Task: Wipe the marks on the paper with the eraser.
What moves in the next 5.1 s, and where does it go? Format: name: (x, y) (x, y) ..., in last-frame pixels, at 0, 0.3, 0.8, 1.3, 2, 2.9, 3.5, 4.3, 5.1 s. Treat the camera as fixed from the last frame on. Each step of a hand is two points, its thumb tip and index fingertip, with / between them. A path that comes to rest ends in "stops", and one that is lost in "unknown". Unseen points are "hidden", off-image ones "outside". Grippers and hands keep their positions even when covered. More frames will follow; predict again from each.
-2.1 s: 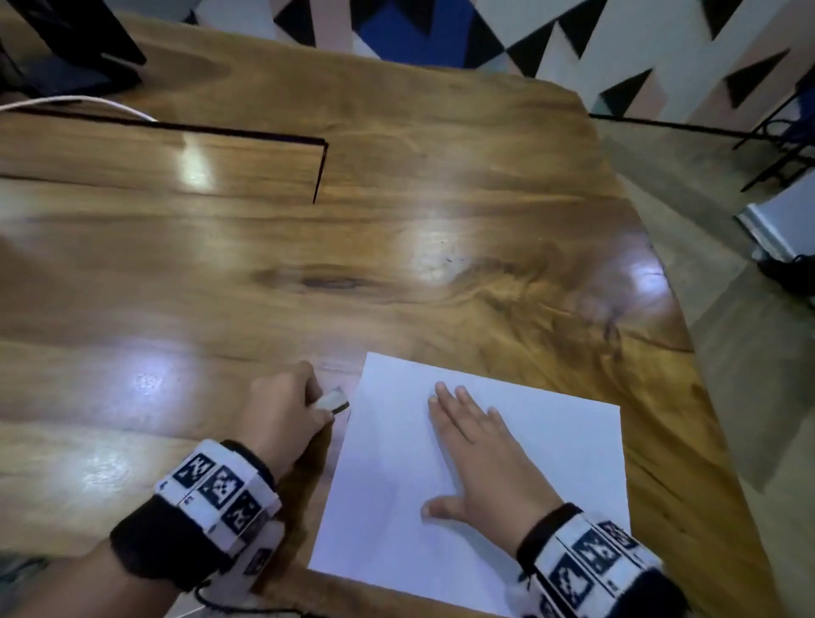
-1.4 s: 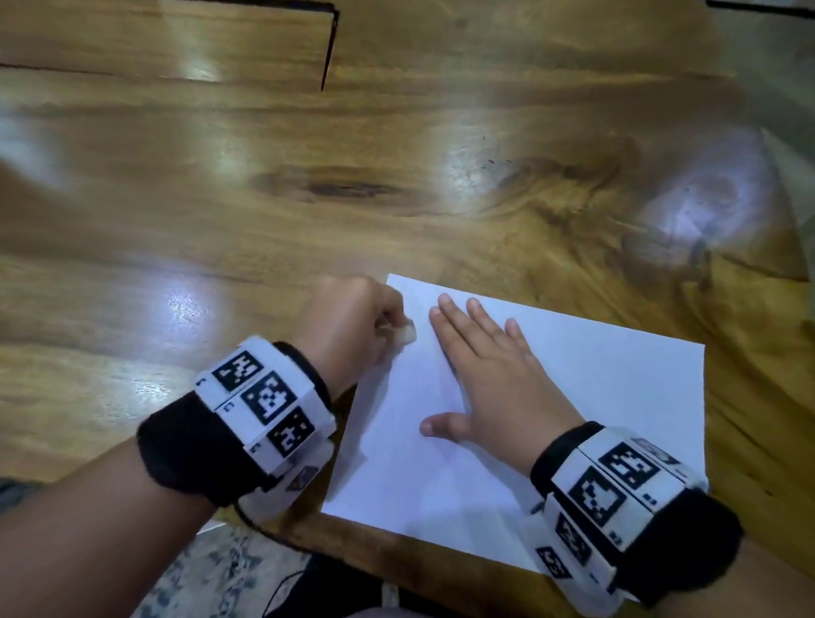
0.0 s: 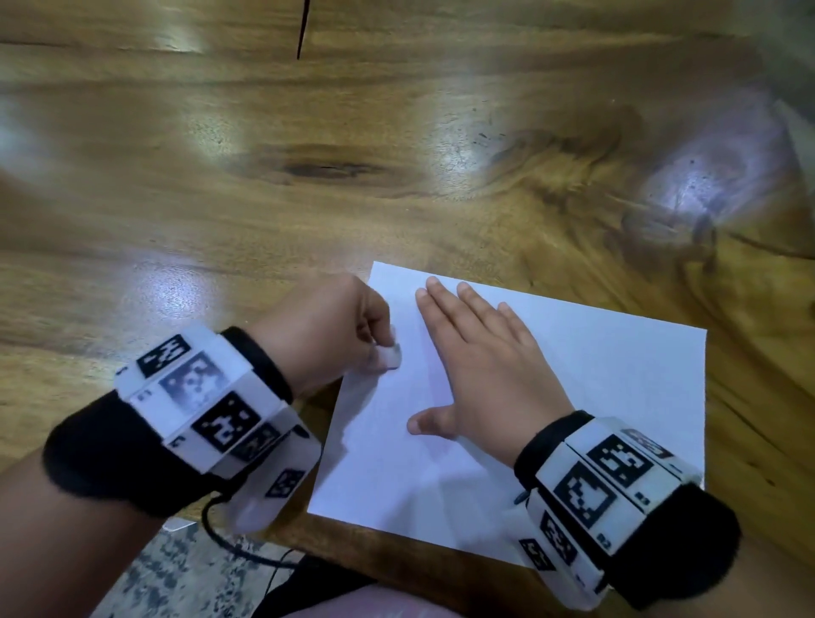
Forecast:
small white eraser: (388, 357) (386, 361) (365, 412) (355, 454) (371, 374) (363, 443) (368, 421) (421, 288) (414, 292)
left hand: (404, 354)/(393, 352) (393, 360)/(371, 362) (378, 403)/(362, 406) (367, 451)/(355, 444) (383, 371)/(369, 376) (377, 440)/(363, 439) (382, 420)/(366, 427) (426, 283)/(423, 274) (420, 298)/(415, 288)
right hand: (398, 414)/(420, 274) (397, 420)/(420, 275) (397, 421)/(420, 277) (397, 439)/(421, 280) (397, 440)/(421, 280) (397, 438)/(421, 280) (397, 440)/(421, 279) (424, 437)/(436, 281) (424, 437)/(436, 279)

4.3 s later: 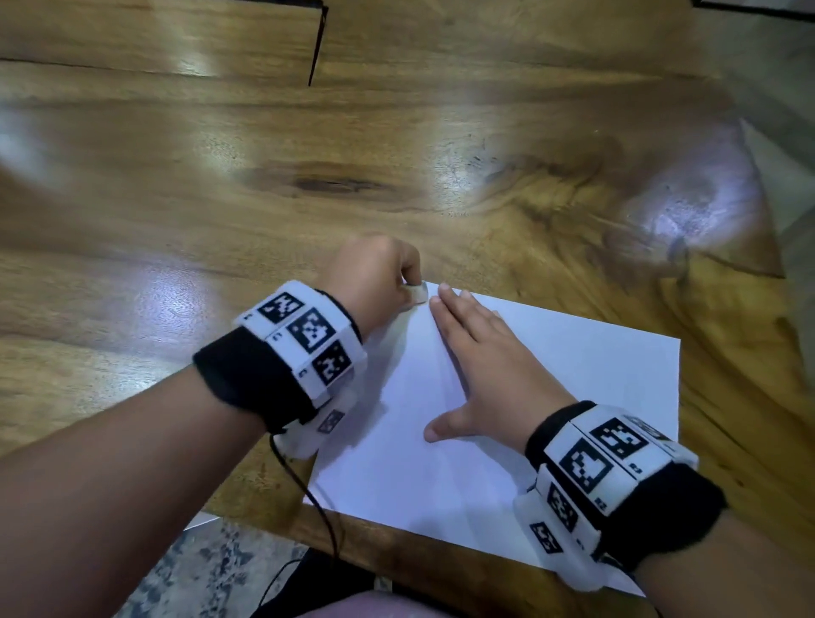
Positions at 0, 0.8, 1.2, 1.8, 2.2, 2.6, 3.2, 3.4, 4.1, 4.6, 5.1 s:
small white eraser: (416, 294) (410, 298) (397, 364) (401, 310) (395, 353) (386, 437) (414, 347) (395, 425) (387, 365) (410, 394) (411, 403)
left hand: (421, 290)/(418, 282) (415, 303)/(410, 294) (401, 361)/(400, 353) (410, 303)/(404, 298) (404, 352)/(401, 344) (393, 429)/(389, 423) (418, 345)/(417, 337) (403, 419)/(393, 423) (397, 363)/(389, 357) (423, 384)/(414, 382) (422, 397)/(408, 407)

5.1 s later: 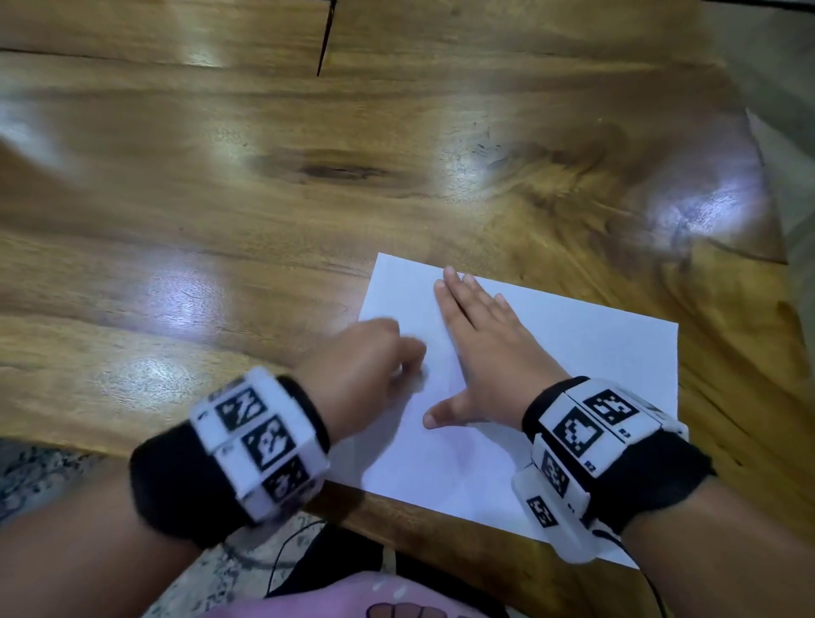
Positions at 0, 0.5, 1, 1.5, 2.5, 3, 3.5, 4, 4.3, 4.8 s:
small white eraser: (414, 380) (412, 370) (419, 330) (426, 333) (439, 285) (436, 331) (420, 411) (404, 442) (417, 369) (455, 279)
left hand: (425, 374)/(411, 383) (408, 368)/(412, 362) (425, 330)/(422, 321) (432, 331)/(428, 325) (445, 287)/(441, 282) (441, 323)/(436, 330) (429, 417)/(409, 427) (416, 437)/(408, 441) (428, 365)/(412, 376) (455, 275)/(459, 270)
right hand: (414, 421)/(438, 273) (434, 412)/(444, 274) (434, 412)/(446, 272) (434, 412)/(448, 273) (446, 419)/(467, 278) stops

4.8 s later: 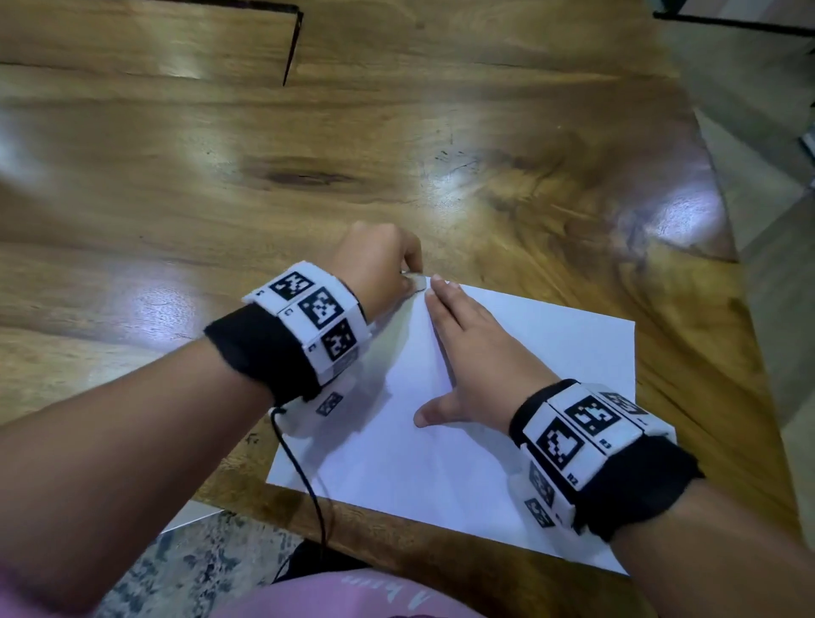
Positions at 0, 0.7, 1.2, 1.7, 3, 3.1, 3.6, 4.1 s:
small white eraser: (416, 282) (400, 372) (403, 375) (431, 292) (399, 364) (393, 399) (375, 450) (386, 448)
left hand: (415, 278)/(421, 273) (401, 366)/(409, 360) (414, 368)/(405, 368) (440, 291)/(436, 290) (410, 358)/(404, 356) (407, 390)/(393, 401) (386, 448)/(373, 451) (394, 448)/(389, 447)
right hand: (409, 421)/(428, 281) (407, 417)/(428, 279) (418, 417)/(437, 280) (427, 418)/(455, 287) (426, 416)/(430, 292) stops

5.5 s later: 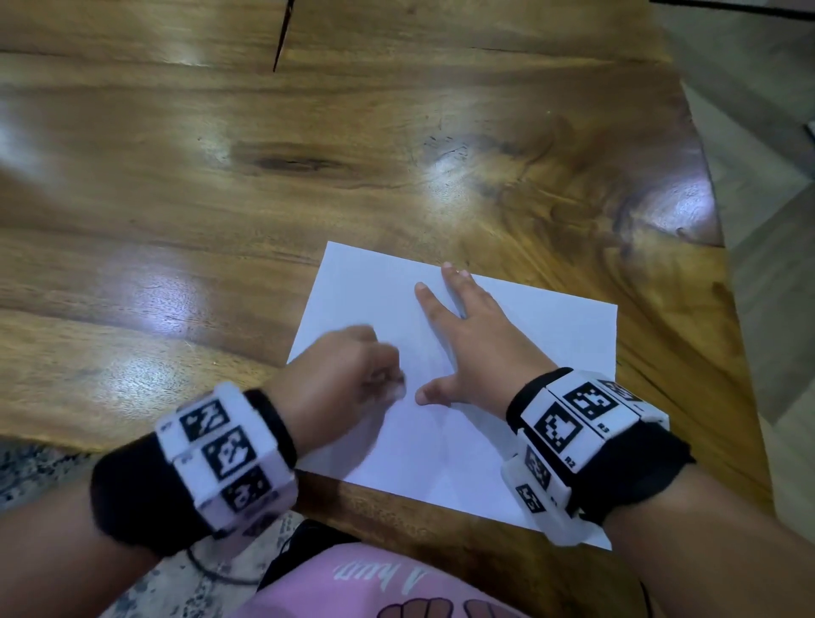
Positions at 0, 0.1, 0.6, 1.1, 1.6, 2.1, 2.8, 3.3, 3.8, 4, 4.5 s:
small white eraser: (396, 390) (397, 380) (397, 438) (411, 436) (401, 450) (438, 279) (420, 345) (433, 323) (428, 320) (406, 396) (423, 365)
left hand: (408, 390)/(401, 390) (409, 384)/(399, 388) (407, 428)/(402, 433) (415, 441)/(412, 443) (403, 444)/(410, 451) (443, 272)/(444, 264) (424, 333)/(421, 336) (436, 312)/(434, 313) (432, 311)/(430, 309) (420, 387)/(413, 386) (431, 355)/(428, 355)
right hand: (408, 394)/(416, 275) (408, 394)/(416, 275) (427, 422)/(435, 280) (426, 420)/(441, 276) (427, 420)/(447, 273) (427, 420)/(456, 273) stops

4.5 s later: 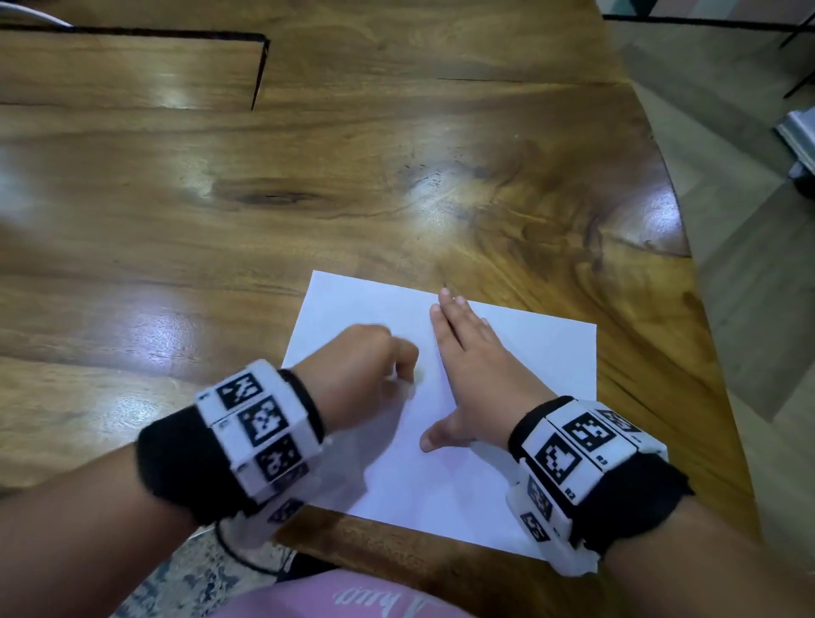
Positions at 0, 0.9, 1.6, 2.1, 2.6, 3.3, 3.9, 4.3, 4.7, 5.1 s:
small white eraser: (405, 389) (389, 434) (405, 430) (385, 427) (409, 409) (371, 375) (396, 382) (387, 414) (409, 390) (417, 401)
white sheet of paper: (437, 409) (437, 409) (437, 409) (437, 409) (437, 409) (395, 397) stops
left hand: (412, 378)/(410, 379) (397, 428)/(391, 438) (409, 423)/(403, 433) (385, 422)/(377, 430) (399, 395)/(403, 379) (364, 357)/(374, 355) (406, 371)/(407, 368) (395, 405)/(397, 408) (416, 379)/(414, 380) (420, 390)/(419, 394)
right hand: (411, 442)/(434, 297) (413, 448)/(435, 300) (413, 448)/(433, 300) (413, 447)/(433, 300) (413, 443)/(444, 299) (424, 428)/(424, 306) (406, 424)/(423, 300) stops

